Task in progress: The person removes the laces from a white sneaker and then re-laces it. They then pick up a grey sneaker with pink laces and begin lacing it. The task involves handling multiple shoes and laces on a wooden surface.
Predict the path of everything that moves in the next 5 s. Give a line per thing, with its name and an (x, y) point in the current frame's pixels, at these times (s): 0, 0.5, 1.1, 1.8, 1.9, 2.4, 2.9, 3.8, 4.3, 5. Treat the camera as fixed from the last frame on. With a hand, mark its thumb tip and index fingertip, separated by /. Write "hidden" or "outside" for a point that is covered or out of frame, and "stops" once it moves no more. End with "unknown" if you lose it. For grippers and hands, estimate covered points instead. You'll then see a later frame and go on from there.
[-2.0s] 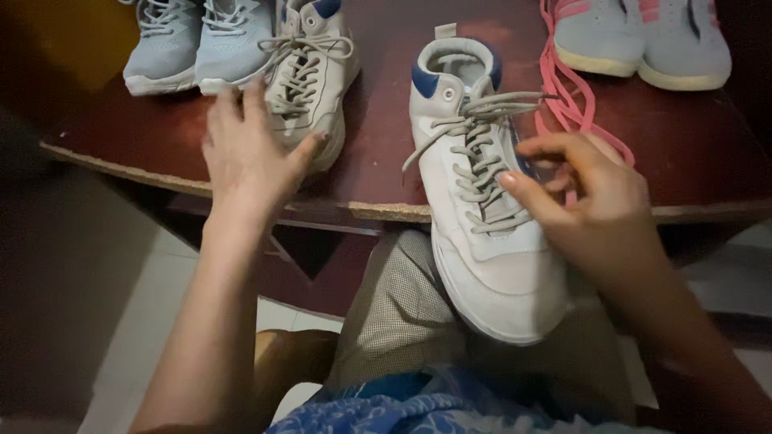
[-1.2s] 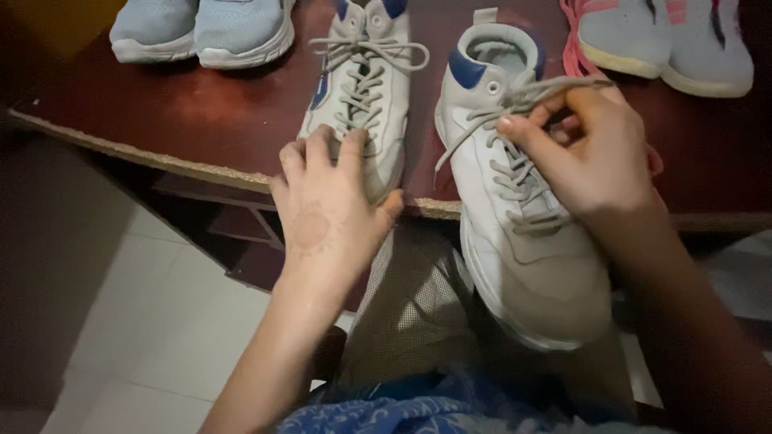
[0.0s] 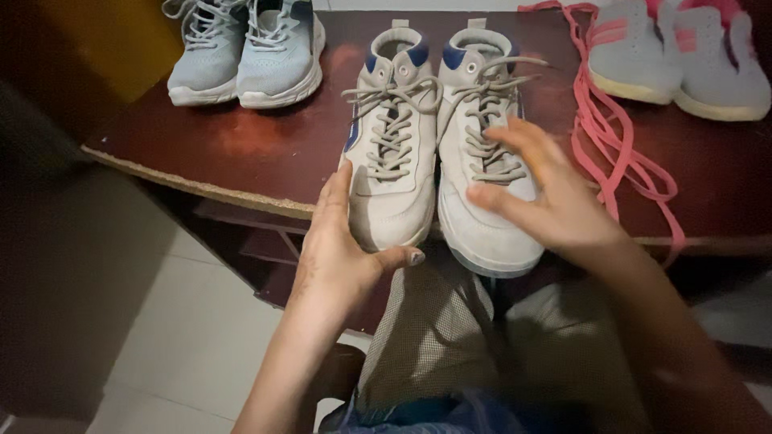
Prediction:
white high-top sneaker with blue trim: (392, 135) (393, 130) (375, 134) (365, 122) (366, 118) (355, 92) (340, 44) (338, 5) outside outside
white high-top sneaker with blue trim: (485, 147) (483, 143) (458, 140) (450, 138) (447, 134) (436, 106) (407, 56) (389, 5) outside outside
left hand: (414, 259)/(337, 160) (441, 264)/(363, 156) (410, 237)/(379, 182) (398, 225)/(371, 180) (395, 223)/(368, 180) (388, 205)/(355, 160) (365, 141)/(338, 94) (353, 76)/(324, 39) (339, 60)/(318, 35) (336, 61)/(319, 32)
right hand: (479, 197)/(493, 135) (482, 268)/(481, 154) (474, 247)/(480, 173) (479, 258)/(492, 153) (477, 264)/(488, 151) (462, 238)/(478, 129) (427, 150)/(457, 79) (396, 78)/(427, 23) (397, 75)/(437, 18) (402, 67)/(435, 21)

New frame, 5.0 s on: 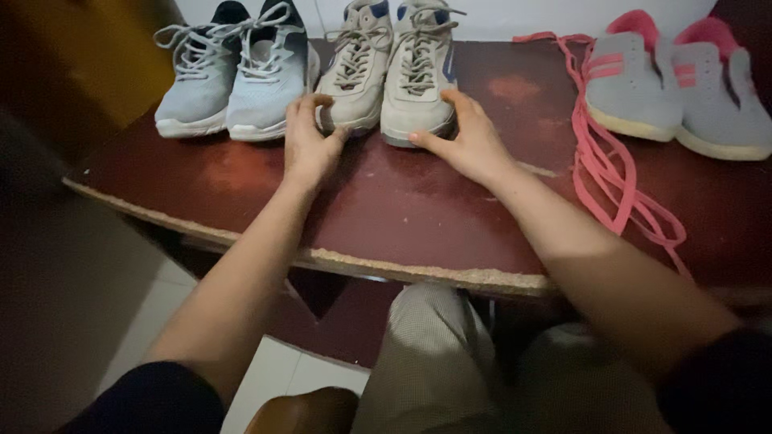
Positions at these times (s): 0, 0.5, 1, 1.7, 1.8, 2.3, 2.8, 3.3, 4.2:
white high-top sneaker with blue trim: (355, 66) (357, 64) (396, 86) stops
white high-top sneaker with blue trim: (419, 72) (430, 77) (481, 90) stops
grey sneaker with pink stripes: (631, 78) (631, 78) (641, 86) (632, 93) (643, 95) (605, 130) (541, 229) (549, 216) (523, 206)
pink shoelace: (609, 181) (609, 181) (609, 181) (609, 181) (609, 181) (609, 181) (609, 181) (615, 196) (512, 150)
left hand: (344, 129)/(327, 100) (357, 125)/(346, 86) (508, 227)/(502, 147) (511, 224)/(490, 167) (510, 226)/(487, 168) (486, 189)/(481, 158) (471, 179)/(471, 164) (517, 206)/(512, 145) (519, 129)/(537, 92)
right hand: (415, 139)/(449, 91) (414, 136)/(436, 98) (601, 116)/(636, 91) (612, 98)/(651, 93) (622, 89)/(658, 89) (583, 94)/(609, 96) (542, 181)/(554, 185) (611, 207)/(626, 210) (607, 174)/(617, 147)

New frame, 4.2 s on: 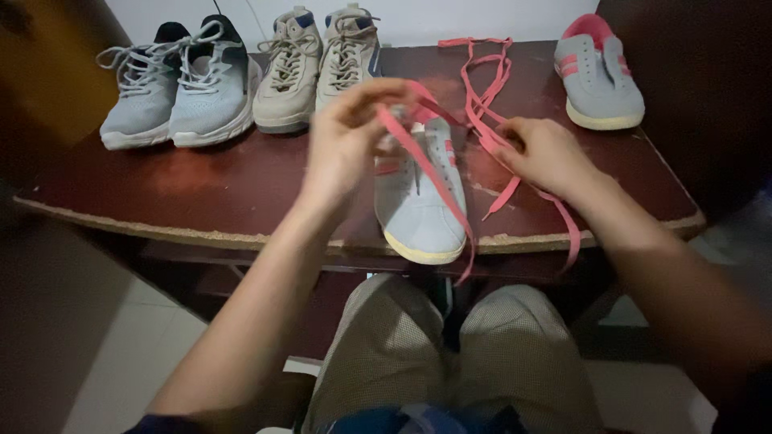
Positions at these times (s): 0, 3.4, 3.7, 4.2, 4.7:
pink shoelace: (416, 139) hidden (367, 184) (344, 219) (350, 210)
pink shoelace: (489, 121) (481, 138) stops
right hand: (498, 153)/(506, 130) (524, 192)/(513, 191) (539, 225)/(525, 227) (518, 237)/(506, 236) (568, 201)/(575, 180)

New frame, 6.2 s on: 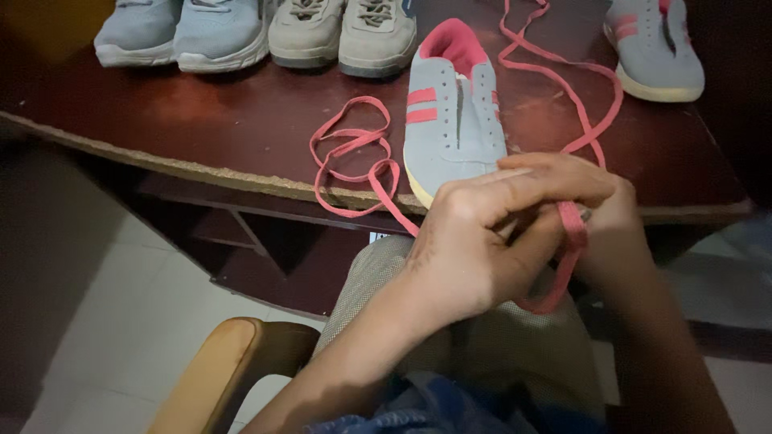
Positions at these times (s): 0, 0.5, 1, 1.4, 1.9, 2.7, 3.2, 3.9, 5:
grey sneaker with pink stripes: (454, 118) (454, 118) (454, 118) (454, 118) (467, 128) (462, 126) (463, 119) (478, 112) (468, 129)
pink shoelace: (374, 175) (369, 179) (360, 181) (359, 184) (333, 180) (332, 179) (331, 176) (322, 169) (400, 300)
left hand: (568, 215)/(593, 182) (502, 181)/(491, 138) (489, 172)/(490, 159) (497, 179)/(497, 166) (460, 156)/(468, 143) (466, 149)/(462, 149) (459, 150)/(475, 140) (462, 154)/(475, 133) (468, 157)/(480, 138)
right hand: (538, 200)/(517, 177) (588, 121)/(557, 136) (577, 144)/(562, 148) (519, 176)/(522, 170) (513, 155)/(531, 126) (503, 164)/(506, 151) (506, 162)/(486, 144) (496, 163)/(491, 138) (501, 169)/(505, 149)

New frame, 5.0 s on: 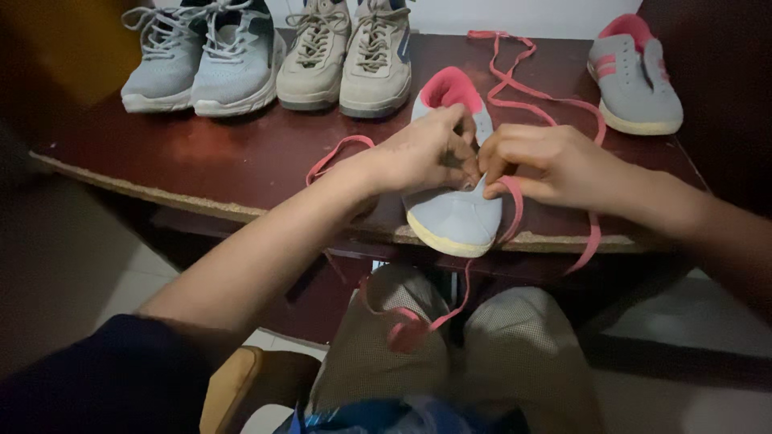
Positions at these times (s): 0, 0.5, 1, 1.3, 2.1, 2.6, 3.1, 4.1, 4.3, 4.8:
grey sneaker with pink stripes: (456, 163) (458, 156) (462, 153) (465, 159) (483, 160) (485, 153) (485, 154) (481, 162) (484, 148) (482, 113)
pink shoelace: (404, 319) (406, 313) (408, 311) (412, 314) (432, 318) (469, 271) (473, 279) (441, 258) (436, 255) (391, 145)
left hand: (464, 188)/(474, 171) (467, 190)/(481, 184) (476, 182)/(479, 172) (474, 159)/(475, 158) (433, 81)/(449, 87) (368, 27)/(381, 23) (468, 157)/(477, 136) unknown
right hand: (493, 197)/(495, 180) (497, 197)/(494, 180) (498, 193)/(490, 171) (505, 200)/(490, 176) (523, 170)/(485, 135) (529, 168)/(490, 128) (528, 168)/(502, 159) (523, 166)/(509, 167) (519, 149)/(507, 153) (519, 140)/(507, 131)

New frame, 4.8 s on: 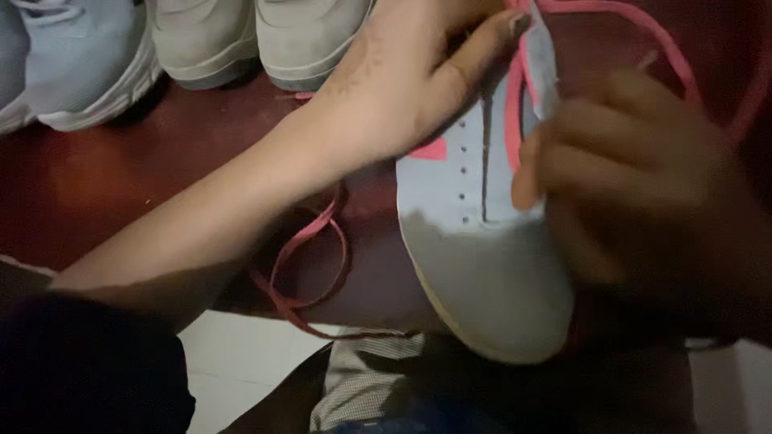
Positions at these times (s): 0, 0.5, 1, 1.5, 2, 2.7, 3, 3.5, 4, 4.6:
grey sneaker with pink stripes: (482, 181) (483, 154) (477, 133) (470, 101) outside outside outside outside outside outside
pink shoelace: (308, 259) (338, 221) (323, 162) (291, 166) (250, 68) (250, 68) (250, 68) (250, 68) (250, 68) (220, 37)
left hand: (511, 26)/(487, 43) (493, 64)/(497, 57) (476, 61)/(482, 47) (383, 32)/outside outside (468, 17)/outside (439, 24)/outside (340, 58)/(337, 48) outside outside
right hand: (565, 197)/(540, 194) (553, 207)/(524, 188) (529, 192)/(500, 174) (534, 169)/(501, 153) outside outside outside outside outside outside

